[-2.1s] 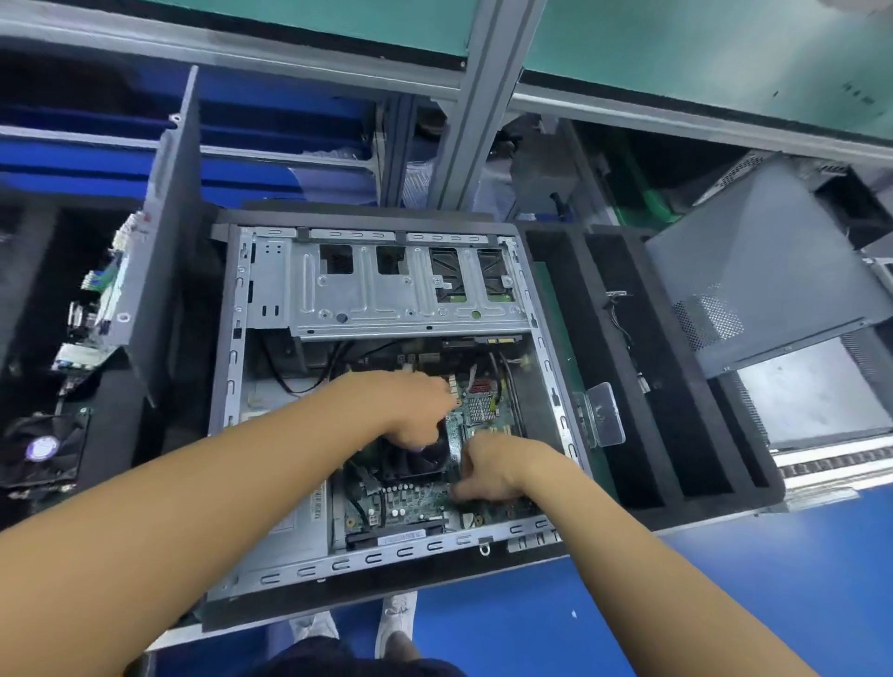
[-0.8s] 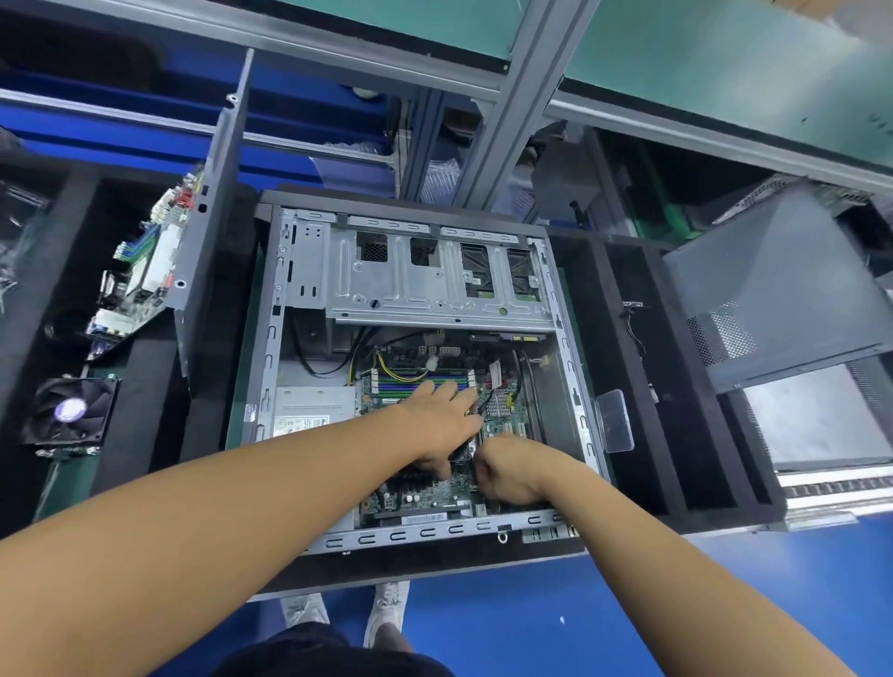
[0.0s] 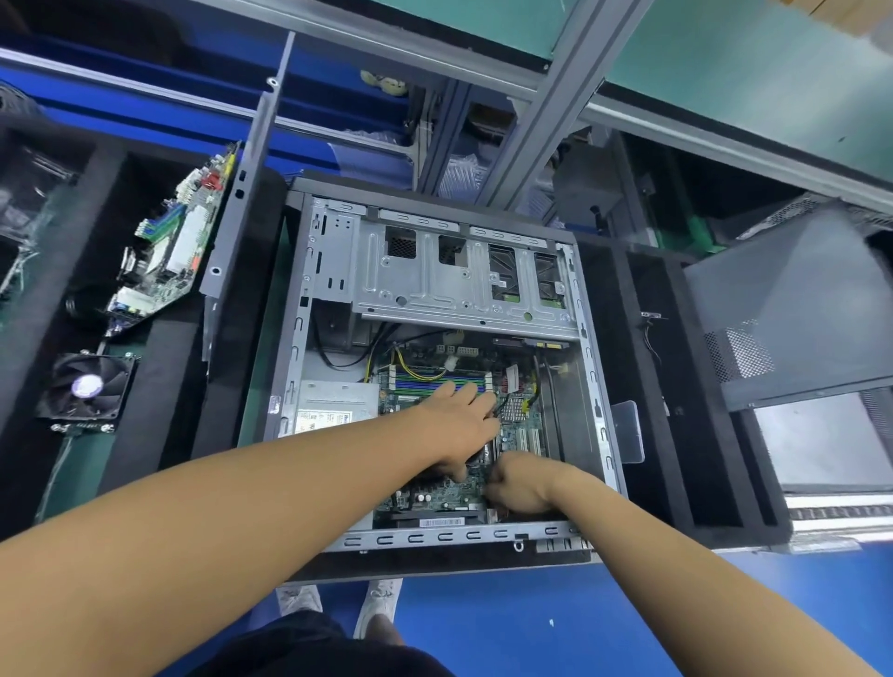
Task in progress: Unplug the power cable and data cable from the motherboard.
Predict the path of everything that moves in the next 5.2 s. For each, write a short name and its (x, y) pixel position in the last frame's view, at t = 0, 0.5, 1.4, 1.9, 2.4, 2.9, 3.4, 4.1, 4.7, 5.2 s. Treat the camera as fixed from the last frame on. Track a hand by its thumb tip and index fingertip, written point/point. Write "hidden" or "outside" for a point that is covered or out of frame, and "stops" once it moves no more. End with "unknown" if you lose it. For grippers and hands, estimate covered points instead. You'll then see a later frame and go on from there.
left hand: (460, 472)/(484, 420) (463, 473)/(484, 420) (433, 423)/(443, 389) (417, 438)/(417, 397) (410, 434)/(434, 396) (404, 442)/(433, 393) (385, 423)/(398, 417) (378, 360)/(394, 370) (367, 360)/(364, 356) (370, 350)/(391, 333)
right hand: (482, 484)/(499, 495) (489, 490)/(507, 512) (447, 478)/(467, 484) (427, 480)/(414, 480) (422, 474)/(408, 483) (421, 477)/(412, 482) (440, 469)/(422, 482) (438, 495)/(428, 475) (440, 426)/(439, 429) (437, 392)/(433, 394)

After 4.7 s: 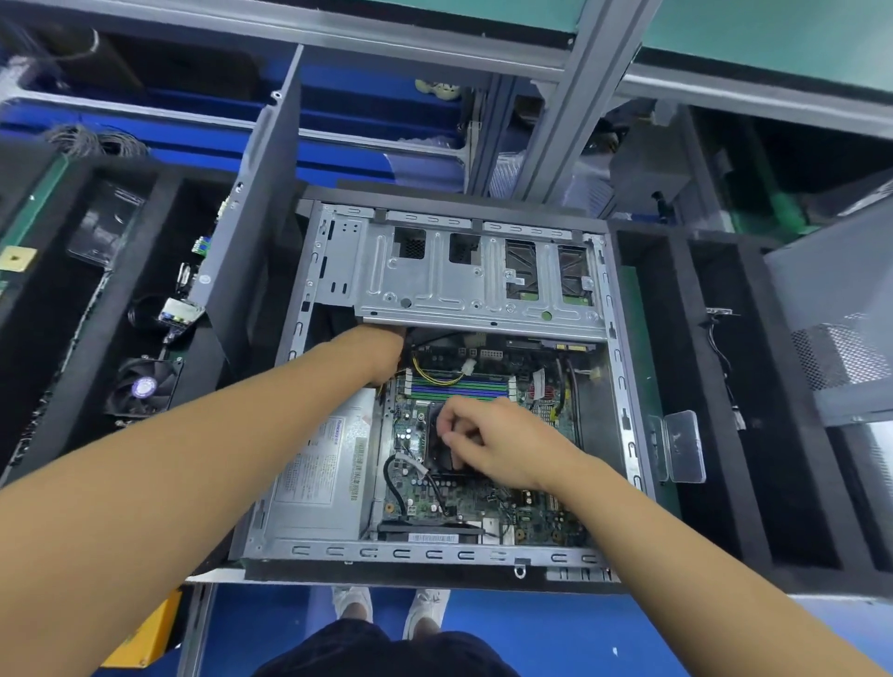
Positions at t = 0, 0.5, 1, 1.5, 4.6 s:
left hand: (383, 364)/(383, 360) (387, 354)/(410, 336) (387, 356)/(384, 363) (362, 364)/(363, 369) (521, 497)/(516, 483)
right hand: (444, 433)/(443, 437) (446, 397)/(441, 399) (446, 399)/(443, 402) (471, 401)/(467, 406) (562, 492)/(568, 484)

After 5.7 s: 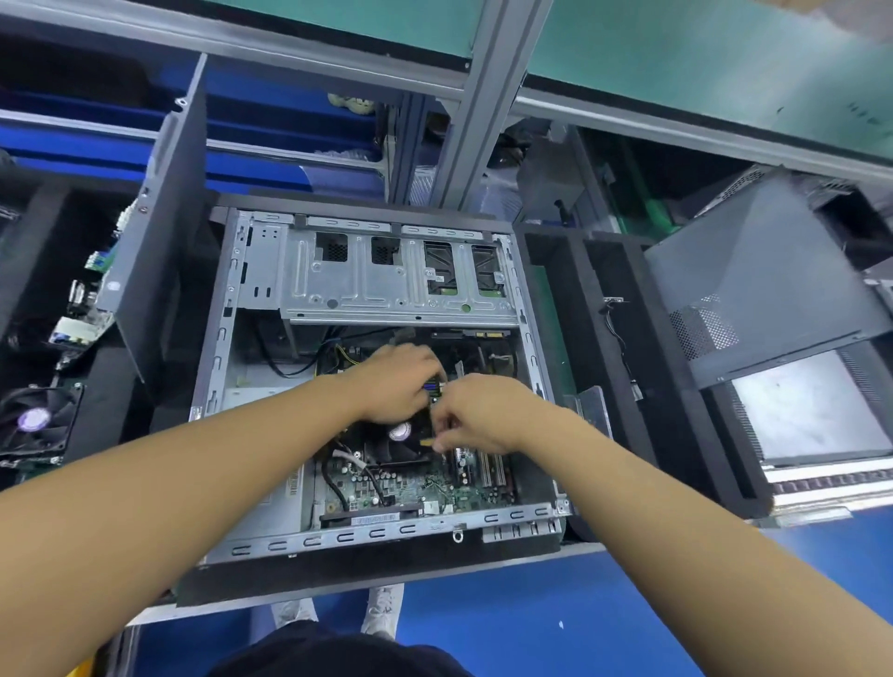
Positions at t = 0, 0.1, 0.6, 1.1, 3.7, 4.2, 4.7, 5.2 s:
black data cable with orange connector: (431, 441) (422, 443) (352, 458) (432, 403) (478, 489) stops
left hand: (429, 390)/(445, 377) (430, 384)/(444, 360) (420, 375)/(405, 353) (414, 378)/(401, 356) (343, 353)/(342, 347) (376, 381)/(397, 349) (357, 351)/(336, 367) (344, 355)/(337, 370)
right hand: (430, 445)/(442, 438) (414, 441)/(423, 429) (363, 457)/(372, 452) (439, 410)/(437, 404) (449, 371)/(429, 350) (388, 469)/(384, 401) (397, 466)/(384, 381) (396, 465)/(387, 387)

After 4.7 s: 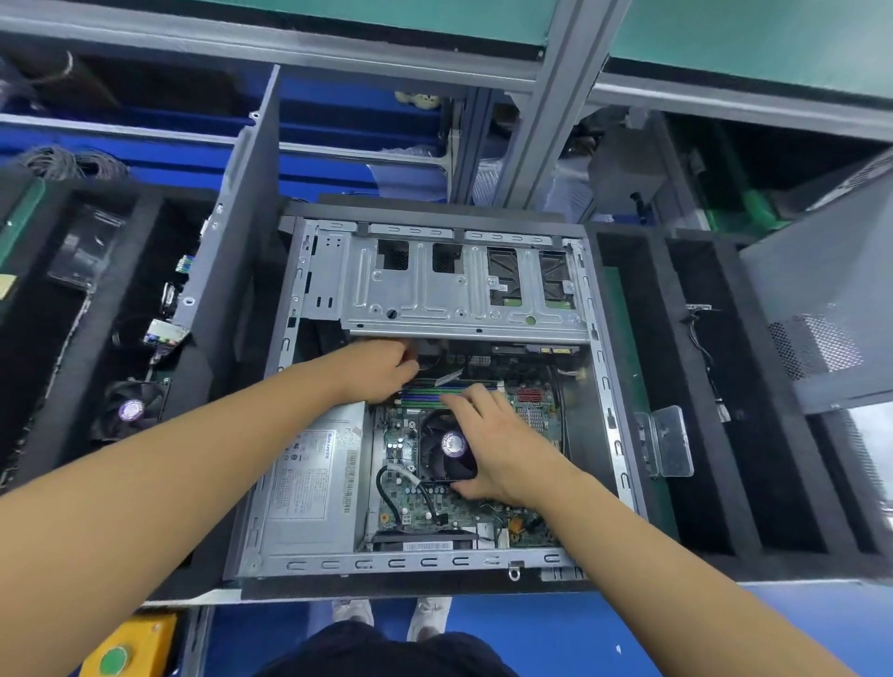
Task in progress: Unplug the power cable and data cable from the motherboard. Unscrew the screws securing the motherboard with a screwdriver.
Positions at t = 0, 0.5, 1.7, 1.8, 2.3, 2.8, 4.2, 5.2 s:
yellow and black screwdriver: hidden hidden (646, 482) (646, 482) (609, 442) (666, 349) (544, 384) (531, 454)
left hand: (414, 361)/(394, 376) (402, 364)/(394, 378) (563, 413)/(588, 426) (609, 415)/(632, 432) (630, 403)/(650, 399) (464, 380)/(480, 387) (407, 415)/(411, 418) (485, 439)/(473, 447)
right hand: (451, 483)/(441, 394) (450, 483)/(444, 400) (658, 408)/(645, 403) (671, 418)/(660, 409) (599, 452)/(629, 440) (659, 347)/(665, 345) (536, 362)/(552, 370) (503, 445)/(523, 437)

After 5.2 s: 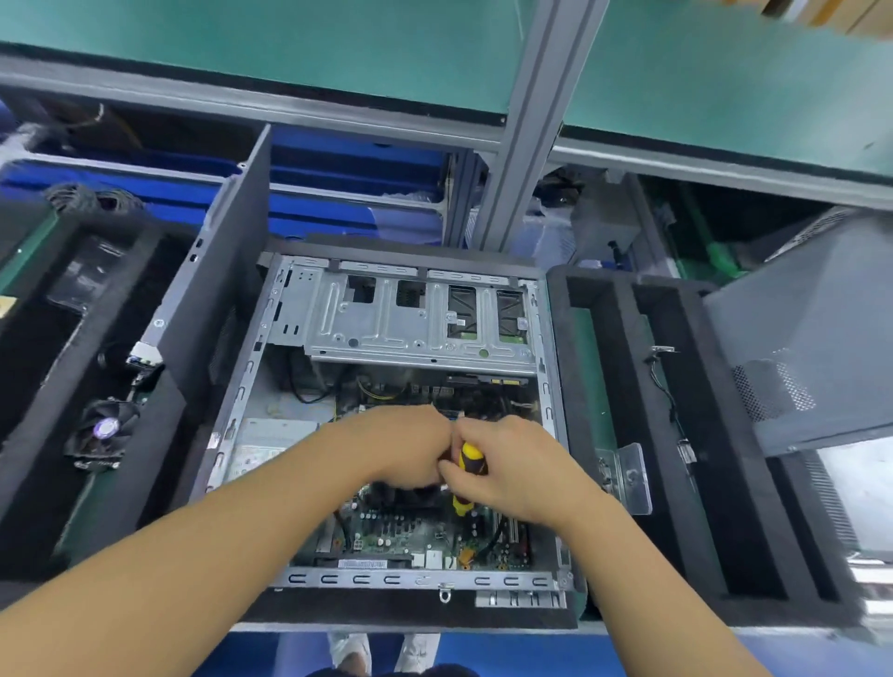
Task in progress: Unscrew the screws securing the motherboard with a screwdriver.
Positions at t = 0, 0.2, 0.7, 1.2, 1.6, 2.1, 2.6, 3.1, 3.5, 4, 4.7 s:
yellow and black screwdriver: (467, 477) (483, 505) (507, 515) (515, 510) (495, 540) (496, 539) (489, 540) (482, 541) (494, 515) (492, 520) (482, 531)
left hand: (432, 464)/(418, 471) (445, 517)/(445, 507) (476, 531)/(470, 522) (454, 485)/(458, 481) (451, 483)/(454, 492) (454, 492)/(453, 495) (466, 554)/(470, 536) (485, 562)/(491, 530) (482, 555)/(477, 531) (481, 558)/(477, 533) (487, 560)/(490, 528)
right hand: (440, 467)/(460, 460) (461, 499)/(477, 490) (482, 518)/(502, 506) (501, 509)/(519, 497) (478, 531)/(489, 517) (476, 529)/(487, 509) (472, 531)/(481, 516) (459, 509)/(489, 490) (464, 521)/(479, 503) (473, 532)/(471, 514) (472, 507)/(510, 498)

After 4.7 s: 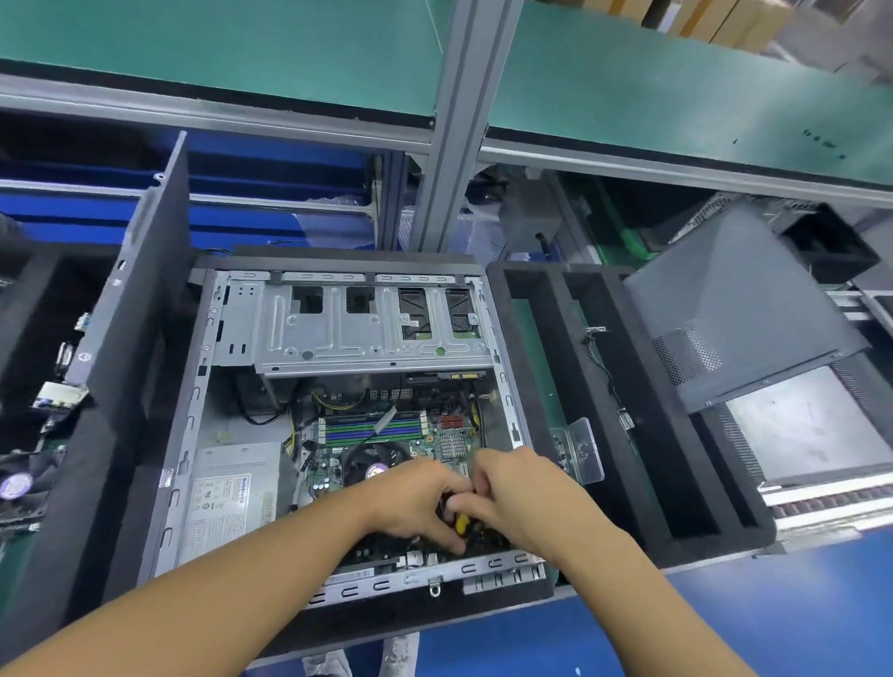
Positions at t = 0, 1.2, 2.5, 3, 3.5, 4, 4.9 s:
yellow and black screwdriver: (462, 521) (469, 531) (468, 512) (466, 515) (466, 515) (467, 510) (468, 503)
left hand: (468, 547)/(466, 517) (463, 547)/(466, 516) (460, 540)/(458, 518) (458, 540)/(453, 519) (455, 541)/(446, 526) (457, 542)/(451, 521) (458, 541)/(458, 517)
right hand: (449, 499)/(484, 484) (447, 501)/(475, 495) (464, 519)/(452, 505) (464, 519)/(448, 506) (460, 523)/(452, 511) (454, 518)/(452, 504) (458, 506)/(459, 495)

